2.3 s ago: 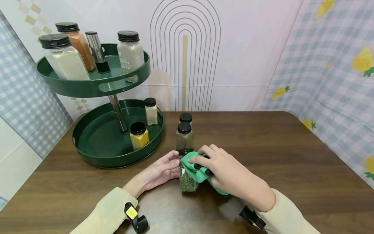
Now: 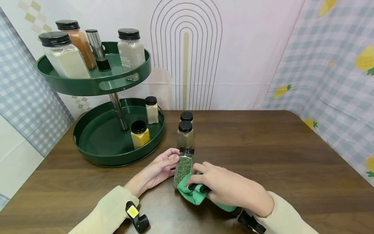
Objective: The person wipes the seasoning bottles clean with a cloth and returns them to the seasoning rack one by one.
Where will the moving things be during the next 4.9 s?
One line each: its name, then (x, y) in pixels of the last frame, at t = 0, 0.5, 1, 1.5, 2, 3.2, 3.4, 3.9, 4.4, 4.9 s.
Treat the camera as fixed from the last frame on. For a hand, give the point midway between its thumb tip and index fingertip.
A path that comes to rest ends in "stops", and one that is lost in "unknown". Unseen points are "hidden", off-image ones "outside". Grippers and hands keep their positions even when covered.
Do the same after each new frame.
glass jar of green herbs with black lid: (184, 169) (184, 169) (184, 167) (188, 167) stops
green cleaning cloth: (196, 193) (208, 163) (200, 162) (193, 164) (197, 181) (197, 172) (197, 177) (201, 194) (207, 158) (203, 162)
right hand: (200, 186) (210, 155) (206, 153) (200, 162) (203, 177) (202, 167) (201, 172) (205, 186) (214, 154) (208, 156)

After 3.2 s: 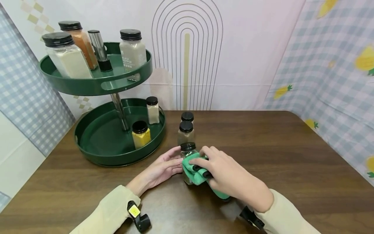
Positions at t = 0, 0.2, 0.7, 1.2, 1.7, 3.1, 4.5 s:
green cleaning cloth: (198, 172) (198, 176) (202, 194) (208, 158) (203, 162) (205, 161) (200, 159)
right hand: (202, 167) (202, 172) (205, 186) (215, 154) (209, 156) (211, 155) (206, 152)

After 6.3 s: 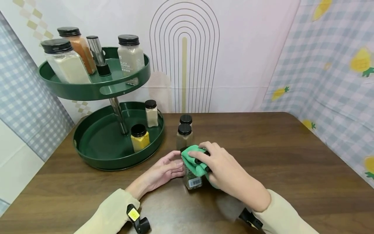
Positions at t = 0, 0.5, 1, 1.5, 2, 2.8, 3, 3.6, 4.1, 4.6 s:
green cleaning cloth: (196, 162) (194, 173) (198, 189) (208, 188) (204, 163) (200, 177) (200, 188) (203, 176) (200, 165) (198, 175)
right hand: (202, 158) (198, 172) (203, 186) (211, 180) (207, 155) (204, 171) (203, 183) (207, 169) (206, 159) (204, 171)

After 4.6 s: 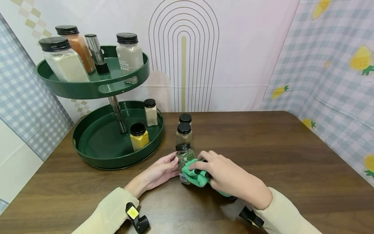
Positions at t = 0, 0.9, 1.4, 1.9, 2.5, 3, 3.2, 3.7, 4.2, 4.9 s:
glass jar of green herbs with black lid: (186, 163) (188, 168) (188, 164) (187, 167) (186, 168) (186, 168) (186, 170) (187, 172) (187, 171) (187, 169)
green cleaning cloth: (198, 174) (199, 164) (197, 180) (204, 167) (199, 169) (202, 187) (202, 165) (203, 168) (203, 173) (207, 184)
right hand: (204, 170) (203, 157) (202, 176) (208, 160) (202, 165) (205, 178) (206, 159) (206, 159) (207, 167) (209, 175)

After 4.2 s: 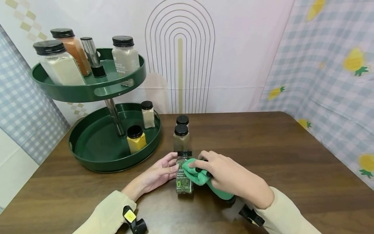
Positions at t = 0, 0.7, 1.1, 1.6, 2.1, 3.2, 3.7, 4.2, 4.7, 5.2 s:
glass jar of green herbs with black lid: (184, 173) (184, 171) (186, 170) (184, 165) (178, 161) (177, 157) (178, 157) (177, 158) (178, 157) (181, 159)
green cleaning cloth: (200, 175) (204, 186) (198, 167) (197, 176) (206, 180) (198, 164) (203, 170) (200, 164) (197, 170) (208, 164)
left hand: (182, 161) (180, 160) (182, 159) (183, 159) (182, 158) (178, 156) stops
right hand: (204, 169) (206, 177) (202, 161) (203, 173) (211, 173) (202, 159) (206, 164) (204, 156) (202, 167) (212, 159)

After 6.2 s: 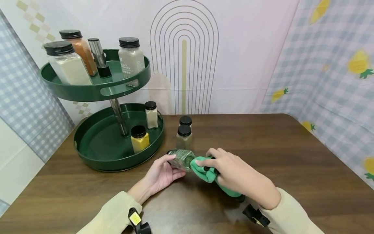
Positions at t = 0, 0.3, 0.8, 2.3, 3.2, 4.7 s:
glass jar of green herbs with black lid: (181, 159) (183, 161) (182, 160) (173, 155) (175, 152) (180, 156)
green cleaning cloth: (206, 171) (213, 166) (198, 170) (194, 167) (203, 159) (205, 154)
left hand: (180, 155) (182, 157) (184, 159) (170, 146) (171, 146) (176, 150)
right hand: (209, 165) (215, 160) (202, 168) (197, 161) (208, 150) (209, 150)

